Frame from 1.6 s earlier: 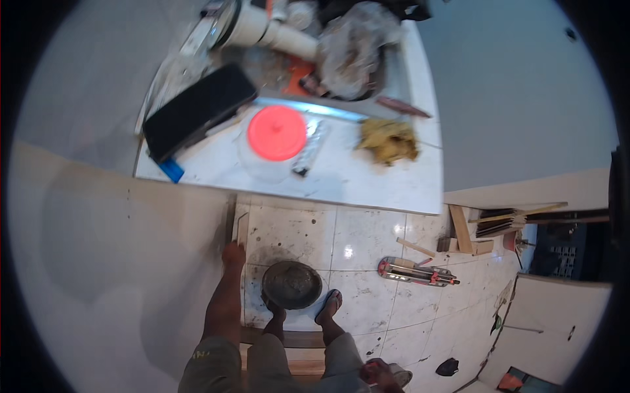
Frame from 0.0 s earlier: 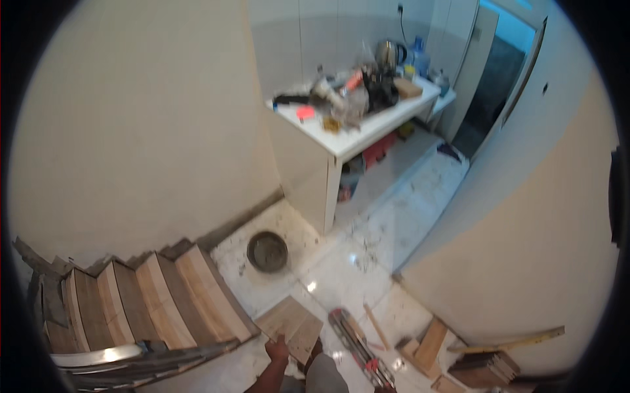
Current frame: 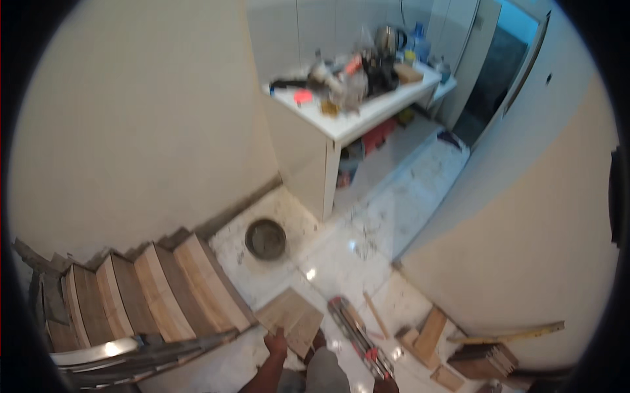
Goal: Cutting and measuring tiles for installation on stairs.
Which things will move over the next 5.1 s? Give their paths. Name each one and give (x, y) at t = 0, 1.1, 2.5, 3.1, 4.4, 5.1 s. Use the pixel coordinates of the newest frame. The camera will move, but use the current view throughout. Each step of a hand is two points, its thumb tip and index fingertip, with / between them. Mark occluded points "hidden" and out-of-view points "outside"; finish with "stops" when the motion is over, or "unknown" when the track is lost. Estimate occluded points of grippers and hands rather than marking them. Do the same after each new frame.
large wood-look tile: (289, 320) (303, 347) (311, 345) (307, 348) stops
red tape measure: hidden (349, 354) (281, 358) (267, 366) hidden hidden
small wood-look tile offcut: (354, 317) (354, 317) (354, 315) (389, 312) (374, 323) (374, 323)
left hand: (281, 327)/(278, 325) (279, 358)/(278, 352) (275, 351)/(279, 353) (263, 355)/(271, 359) (270, 348)/(263, 351) (273, 346)/(265, 352)
right hand: (372, 377)/(372, 379) (340, 349)/(344, 347) (361, 315)/(365, 312) (402, 313)/(402, 313) (319, 324)/(321, 321) (320, 326)/(318, 322)

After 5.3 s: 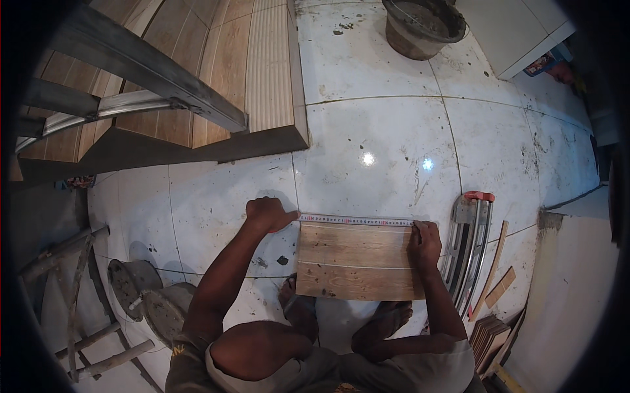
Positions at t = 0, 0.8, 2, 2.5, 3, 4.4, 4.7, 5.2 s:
red tape measure: hidden (271, 223) (272, 225) (271, 223) (273, 225) hidden (256, 215) (239, 215)
left hand: (299, 216)/(273, 216) (300, 217)/(270, 213) (299, 217)/(272, 213) (298, 216)/(271, 213) (299, 216)/(272, 214) (292, 217)/(269, 221) (271, 222)/(254, 209) (289, 234)/(283, 237)
right hand: (416, 230)/(417, 222) (415, 236)/(416, 224) (416, 240)/(415, 229) (414, 238)/(414, 227) (415, 240)/(415, 227) (413, 234)/(413, 229) (380, 271)/(382, 267) (382, 297)/(370, 292)

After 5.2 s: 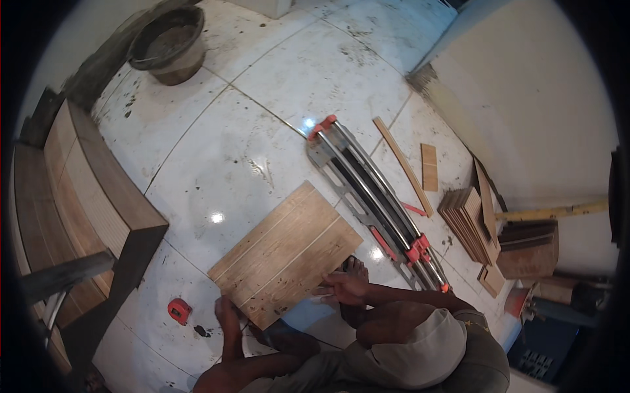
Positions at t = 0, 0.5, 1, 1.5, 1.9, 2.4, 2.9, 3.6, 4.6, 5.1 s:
large wood-look tile: (285, 253) (309, 241) (325, 228) (335, 215) (330, 215) (333, 208) stops
manual tile cutter with sliding handle: (376, 204) (376, 204) (376, 204) (376, 204) (376, 204) (376, 204) (376, 204) (376, 204) (376, 204) (377, 219)
left hand: (226, 289)/(228, 293) (252, 267)/(253, 267) (261, 258)/(263, 262) (264, 251)/(268, 254) (270, 251)/(270, 255) (277, 244)/(276, 246) (277, 245)/(273, 243) (280, 248)/(273, 243) (289, 246)/(276, 241) (287, 244)/(275, 239)
right hand: (330, 274)/(319, 277) (352, 264)/(346, 266) (372, 251)/(363, 256) (395, 194)/(393, 193) (385, 192)/(386, 189) (385, 185)/(388, 183) (381, 184)/(382, 183) (382, 186)/(382, 184) (389, 189)/(389, 187) (449, 298)/(446, 308)

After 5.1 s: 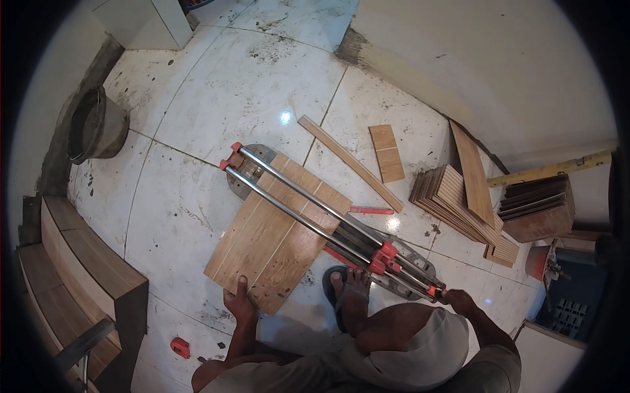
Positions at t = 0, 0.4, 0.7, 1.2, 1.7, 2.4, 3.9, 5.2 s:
large wood-look tile: (277, 232) (276, 233) (276, 234) (274, 235) (277, 236) (277, 239) (273, 236) (264, 249)
manual tile cutter with sliding handle: (333, 226) (329, 226) (326, 223) (321, 221) (322, 219) (294, 211) (315, 227) (316, 216)
right hand: (441, 291)/(443, 298) (427, 288)/(429, 289) (404, 276)/(405, 276) (399, 275)/(401, 273) (401, 279)/(405, 274) (338, 232)/(347, 231) (382, 272)/(395, 265) (392, 153)/(394, 157)

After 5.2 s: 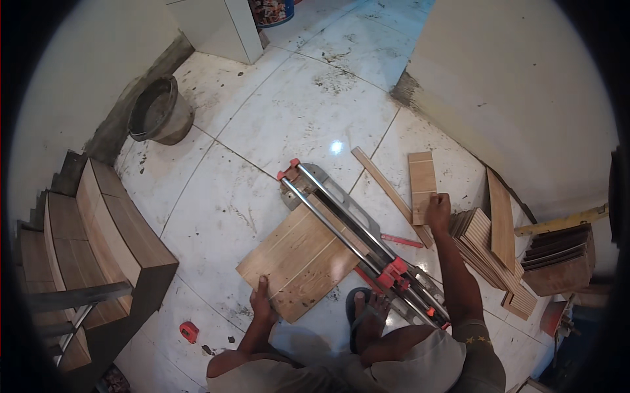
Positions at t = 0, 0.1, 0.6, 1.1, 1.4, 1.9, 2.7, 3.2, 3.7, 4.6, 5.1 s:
large wood-look tile: (298, 260) (303, 263) (277, 286) (265, 280) (278, 262) (235, 238) (246, 244) (259, 259) (266, 263) (282, 265) (282, 264)
left hand: (261, 280)/(265, 276) (270, 276)/(275, 273) (247, 306)/(253, 301) (240, 307)/(250, 300) (272, 309)/(284, 302) (225, 277)/(217, 263) (226, 290)/(219, 269) (220, 295)/(226, 284) (231, 300)/(237, 291) (239, 303)/(250, 294) (237, 299)/(253, 294)
right hand: (431, 192)/(432, 196) (440, 197)/(443, 198) (315, 318)/(320, 324) (293, 290)/(285, 283) (289, 273)/(291, 248) (233, 231)/(253, 206) (201, 236)/(217, 208) (210, 244)/(229, 227) (228, 246)/(246, 226) (242, 248)/(264, 226) (239, 253)/(263, 230)

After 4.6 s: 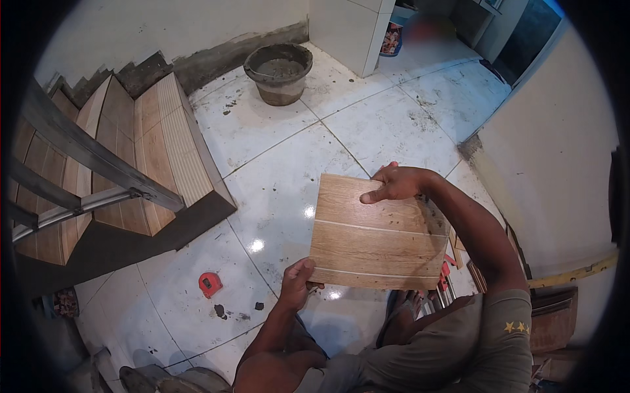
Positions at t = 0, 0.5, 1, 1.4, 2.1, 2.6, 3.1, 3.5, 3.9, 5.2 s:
large wood-look tile: (378, 233) (374, 234) (374, 223) (381, 193) (404, 158) (298, 103) (203, 86) (201, 58) (151, 26) hidden
red tape measure: (210, 284) (210, 284) (211, 279) (213, 285) (500, 195) (328, 113) (211, 51) (215, 11) outside hidden
black mortar bucket: (279, 74) (279, 74) (279, 74) (279, 74) (279, 74) (279, 74) (279, 74) (278, 75) (294, 70) (117, 44)
left hand: (310, 262)/(320, 259) (302, 261)/(317, 261) (222, 278)/(201, 273) (223, 286)/(199, 281) (471, 161)/(466, 199) (298, 117)/(316, 142) (203, 71)/(230, 80) (200, 46)/(237, 35) (143, 26)/(175, 4) unknown
right hand: (363, 202)/(370, 198) (358, 207)/(368, 201) (362, 191)/(375, 193) (391, 190)/(394, 184) (458, 206)/(449, 200) (323, 86)/(303, 87) (321, 101)/(323, 111) (316, 65)/(309, 60) (314, 44)/(309, 51) outside

